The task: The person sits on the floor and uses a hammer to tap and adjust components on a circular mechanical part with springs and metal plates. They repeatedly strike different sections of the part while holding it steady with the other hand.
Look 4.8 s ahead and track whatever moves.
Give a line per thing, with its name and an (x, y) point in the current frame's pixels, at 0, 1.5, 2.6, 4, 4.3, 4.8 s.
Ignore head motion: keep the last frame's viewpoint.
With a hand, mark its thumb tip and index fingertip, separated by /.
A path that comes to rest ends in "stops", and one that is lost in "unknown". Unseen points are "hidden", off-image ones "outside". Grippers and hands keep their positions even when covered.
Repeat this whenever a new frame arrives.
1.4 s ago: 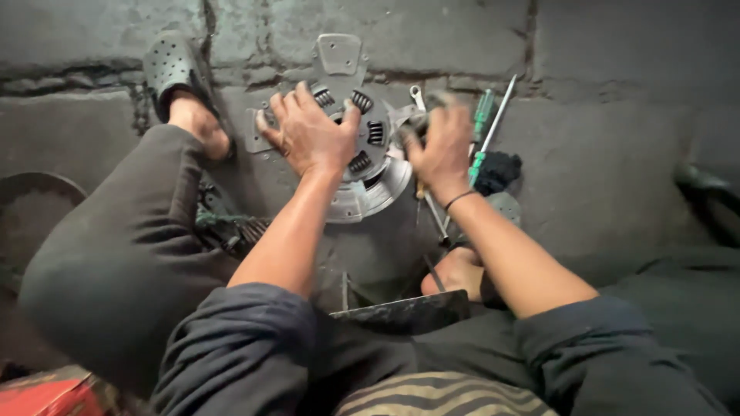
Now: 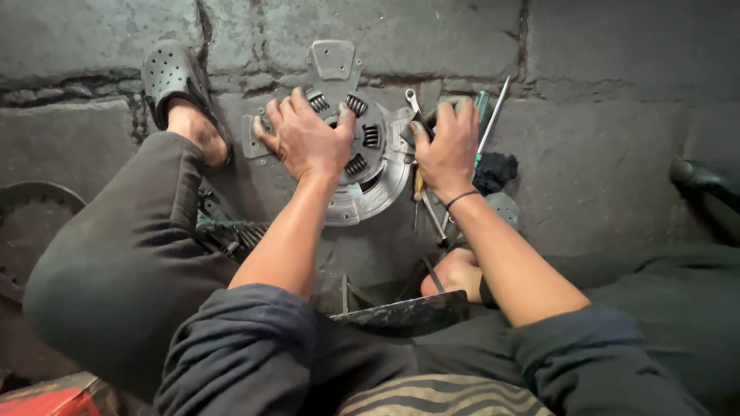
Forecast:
dark grey sandpaper piece: (428, 121) (407, 149) (401, 147) (412, 133) (417, 127) (409, 134)
right hand: (412, 126)/(436, 118) (404, 158)/(399, 134) (410, 153)/(402, 137) (414, 146)/(401, 130) (418, 139)/(408, 124) (409, 147)/(397, 127)

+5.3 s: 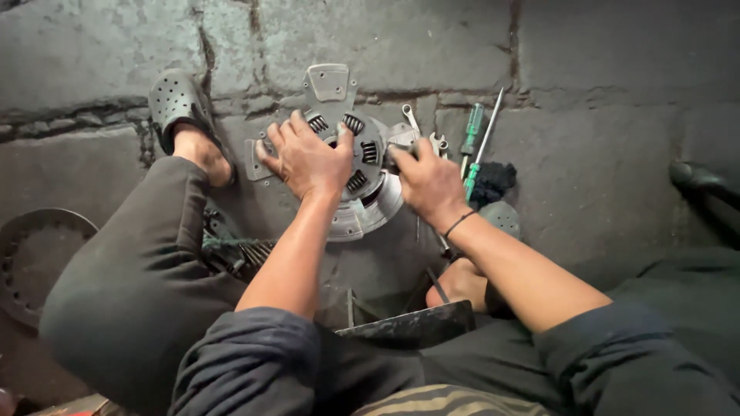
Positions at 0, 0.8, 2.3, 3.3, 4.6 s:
dark grey sandpaper piece: (402, 155) (406, 148) (406, 151) (395, 139) (375, 262)
left hand: (345, 126)/(295, 113) (347, 128)/(297, 112) (346, 129)/(298, 113) outside/(706, 405) (335, 38)/(320, 53)
right hand: (405, 165)/(394, 145) (409, 163)/(399, 146) (405, 168)/(399, 149) (393, 133)/(396, 125) (383, 239)/(346, 270)

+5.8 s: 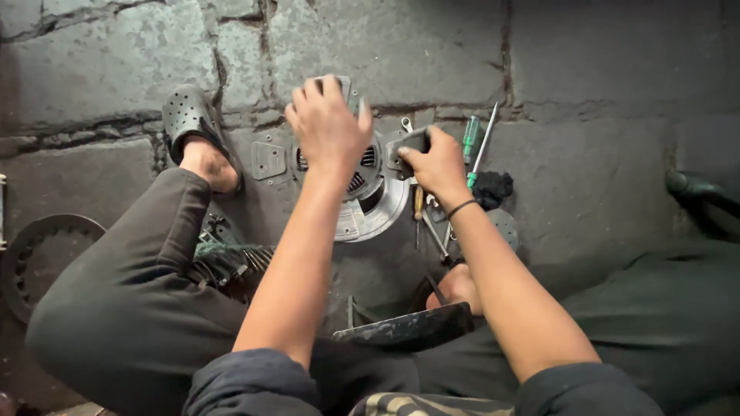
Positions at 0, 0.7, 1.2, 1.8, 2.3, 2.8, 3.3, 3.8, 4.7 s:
dark grey sandpaper piece: (408, 149) (418, 149) (410, 144) (407, 135) (407, 146) (413, 142) (411, 144) (411, 149) (417, 137)
left hand: (365, 101)/(335, 84) (380, 138)/(326, 94) (373, 137)/(320, 96) (367, 137)/(313, 100) (367, 139)/(314, 103) (375, 137)/(322, 101) stops
right hand: (402, 150)/(417, 143) (401, 145)/(433, 136) (398, 142)/(419, 134) (392, 139)/(412, 135) (398, 155)/(411, 140) (401, 142)/(421, 146) (397, 148)/(414, 143) (394, 157)/(409, 146) (397, 139)/(416, 145)

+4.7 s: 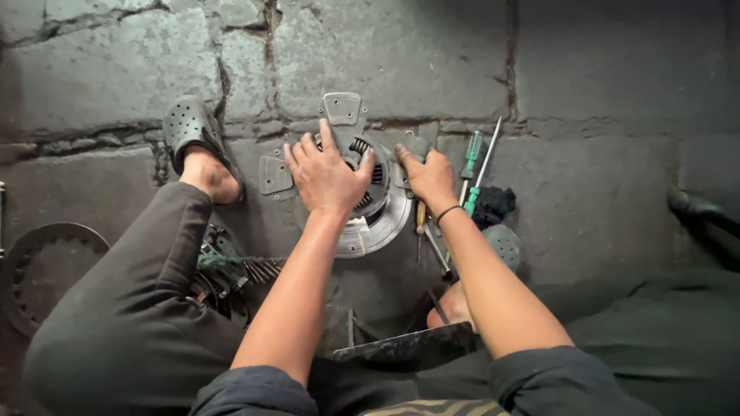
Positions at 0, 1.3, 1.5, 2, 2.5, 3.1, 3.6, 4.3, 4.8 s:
dark grey sandpaper piece: (415, 151) (411, 156) (409, 153) (424, 139) (411, 182) (417, 168) (417, 154) (422, 156) (425, 170)
right hand: (396, 154)/(414, 159) (405, 180)/(404, 156) (404, 178)/(406, 152) (421, 147)/(420, 132) (414, 165)/(422, 156) (405, 171)/(426, 158) (406, 157)/(422, 156) (410, 161)/(420, 157) (415, 171)/(419, 162)

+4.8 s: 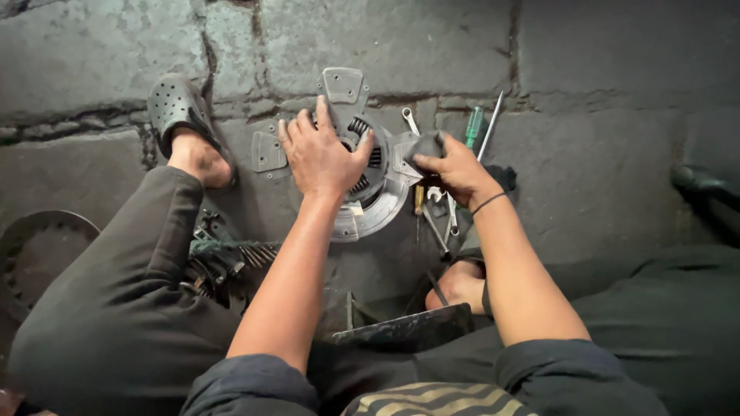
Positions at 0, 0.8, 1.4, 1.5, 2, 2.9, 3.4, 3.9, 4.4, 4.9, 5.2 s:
dark grey sandpaper piece: (425, 150) (428, 152) (407, 153) (430, 140) (434, 138) (447, 136) (410, 153) (409, 151) (406, 149) (408, 143) (424, 142)
left hand: (371, 136)/(317, 98) (370, 134)/(315, 98) (368, 134)/(312, 98) (366, 135)/(310, 100) (366, 133)/(310, 97) (369, 133)/(313, 96) (371, 131)/(316, 94) (369, 128)/(313, 91) (364, 131)/(308, 96) (365, 129)/(309, 99) (361, 131)/(302, 99)
right hand: (415, 151)/(419, 142) (418, 155)/(424, 152) (404, 157)/(416, 147) (408, 142)/(425, 137) (410, 138)/(420, 141) (450, 133)/(457, 134) (401, 192)/(404, 155) (395, 208)/(401, 157) (395, 209)/(393, 160) (393, 199)/(399, 147) (398, 191)/(403, 142)

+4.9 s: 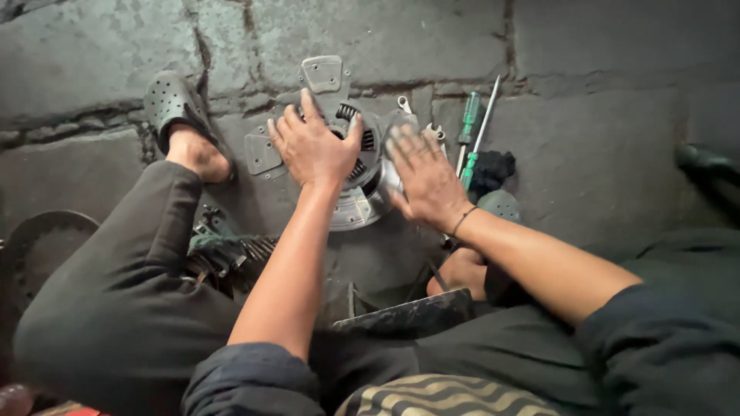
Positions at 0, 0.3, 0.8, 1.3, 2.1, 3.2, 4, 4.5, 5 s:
dark grey sandpaper piece: (402, 132) (418, 129) (406, 137) (407, 136) (414, 131) (405, 134) (413, 136) (400, 148) (411, 133)

